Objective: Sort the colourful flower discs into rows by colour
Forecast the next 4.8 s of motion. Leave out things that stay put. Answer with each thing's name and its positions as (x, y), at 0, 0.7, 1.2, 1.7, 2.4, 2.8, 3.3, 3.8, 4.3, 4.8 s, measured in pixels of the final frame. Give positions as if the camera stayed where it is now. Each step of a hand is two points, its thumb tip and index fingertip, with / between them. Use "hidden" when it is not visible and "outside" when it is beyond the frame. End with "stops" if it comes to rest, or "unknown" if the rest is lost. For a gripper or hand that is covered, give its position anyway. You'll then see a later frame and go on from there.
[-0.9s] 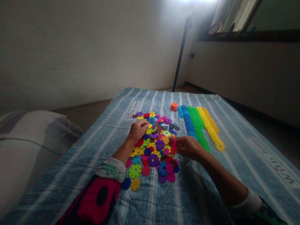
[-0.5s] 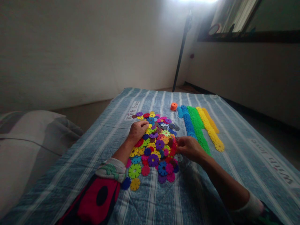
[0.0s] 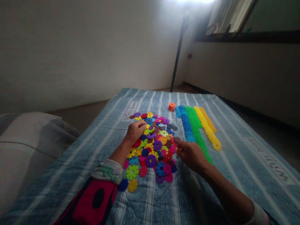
amber flower disc: (176, 143) (218, 129) (215, 131) stops
right hand: (179, 150)/(178, 152) (216, 129)/(217, 130) (218, 132)/(216, 129) (219, 138)/(215, 135) (196, 141)/(193, 141) (169, 142)/(170, 146) (168, 142)/(168, 142) (172, 147)/(171, 146) (174, 135)/(175, 136) (172, 137)/(172, 138)

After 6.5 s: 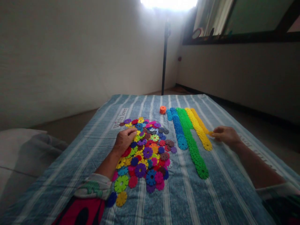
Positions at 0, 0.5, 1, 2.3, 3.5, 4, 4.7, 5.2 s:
left hand: (136, 132)/(138, 131) (136, 132)/(138, 131) (136, 133)/(138, 131) (139, 136)/(141, 133) (134, 140)/(134, 143) unknown
right hand: (210, 133)/(213, 134) (209, 134)/(209, 134) (209, 134)/(209, 133) (146, 195)/(145, 190) (145, 191)/(144, 191) (145, 192)/(144, 192) (144, 193)/(144, 191) (144, 189)/(144, 188)

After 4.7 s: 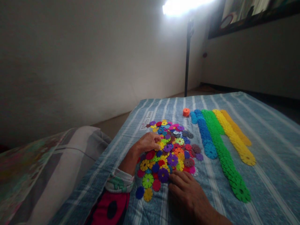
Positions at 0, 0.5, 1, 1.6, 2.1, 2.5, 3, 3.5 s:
yellow flower disc: (160, 144) (160, 141) (186, 153) (217, 162) (249, 157) (248, 161) (249, 163) (250, 165)
left hand: (159, 148)/(159, 146) (161, 143)/(157, 142) (187, 157)/(182, 155) (206, 169)/(199, 168) (174, 132)/(171, 135) (156, 126)/(155, 128) (154, 135)/(153, 137) (158, 137)/(157, 136)
right hand: (168, 191)/(168, 189) (168, 187)/(168, 186) (186, 159)/(186, 160) (226, 165)/(219, 163) (254, 157)/(244, 151) (248, 160)/(248, 150) (232, 167)/(229, 159) (171, 175)/(168, 168)

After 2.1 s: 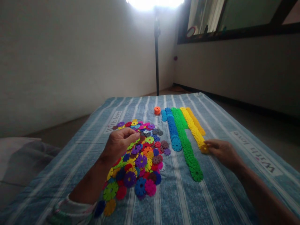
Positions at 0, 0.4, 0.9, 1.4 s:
yellow flower disc: (205, 148) (205, 150) (205, 152) (205, 154)
left hand: (140, 135)/(138, 139) (122, 130)/(121, 133) (122, 141)/(121, 142) (127, 142)/(126, 141)
right hand: (208, 147)/(202, 143) (204, 150)/(204, 142) (192, 159)/(191, 152) (139, 182)/(137, 174)

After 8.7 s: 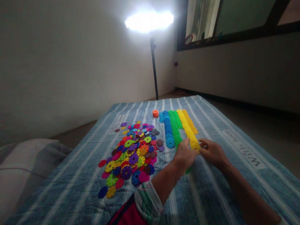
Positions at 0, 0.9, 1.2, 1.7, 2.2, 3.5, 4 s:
yellow flower disc: (196, 147) (197, 155) stops
left hand: (198, 153)/(197, 142) (117, 148)/(116, 146) (115, 144)/(114, 143) (116, 145)/(117, 144) (117, 145)/(118, 144) (120, 146)/(122, 145) (121, 146)/(123, 145)
right hand: (200, 148)/(197, 141) (145, 166)/(142, 166) (141, 164)/(139, 161) (137, 163)/(139, 157) (132, 158)/(131, 153) (134, 154)/(135, 153) (133, 157)/(134, 154)

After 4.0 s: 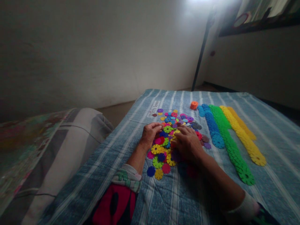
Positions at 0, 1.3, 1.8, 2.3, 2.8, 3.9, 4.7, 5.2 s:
yellow flower disc: hidden (176, 134) (175, 134) (185, 131) (269, 144) (264, 165) (267, 166) (267, 166)
right hand: (173, 141)/(174, 138) (177, 133)/(176, 132) (175, 136)/(176, 133) (185, 133)/(186, 133) (261, 143)/(263, 145) (263, 159)/(258, 153) (185, 168)/(183, 164) (190, 165)/(190, 170)

